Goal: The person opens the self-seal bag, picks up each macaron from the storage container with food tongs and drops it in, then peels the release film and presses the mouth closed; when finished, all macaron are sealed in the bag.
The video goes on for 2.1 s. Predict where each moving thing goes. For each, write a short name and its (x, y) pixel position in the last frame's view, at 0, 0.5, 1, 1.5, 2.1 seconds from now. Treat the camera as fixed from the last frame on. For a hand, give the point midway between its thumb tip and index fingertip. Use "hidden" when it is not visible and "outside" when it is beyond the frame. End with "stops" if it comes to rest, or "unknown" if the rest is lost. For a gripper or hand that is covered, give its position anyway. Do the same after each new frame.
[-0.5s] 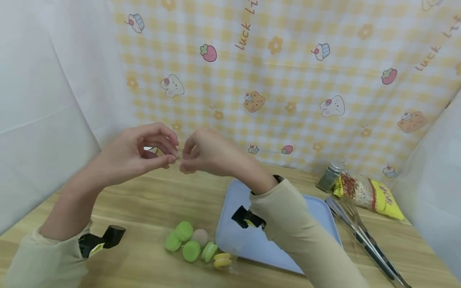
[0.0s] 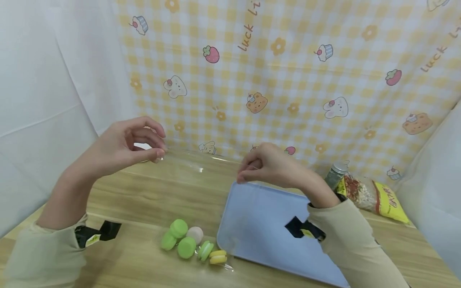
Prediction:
clear self-seal bag of macarons: (194, 212) (191, 209) (174, 183) (175, 199) (186, 200)
left hand: (160, 149) (142, 145) (118, 130) (123, 130) (164, 158)
right hand: (235, 182) (238, 180) (215, 156) (220, 153) (222, 171)

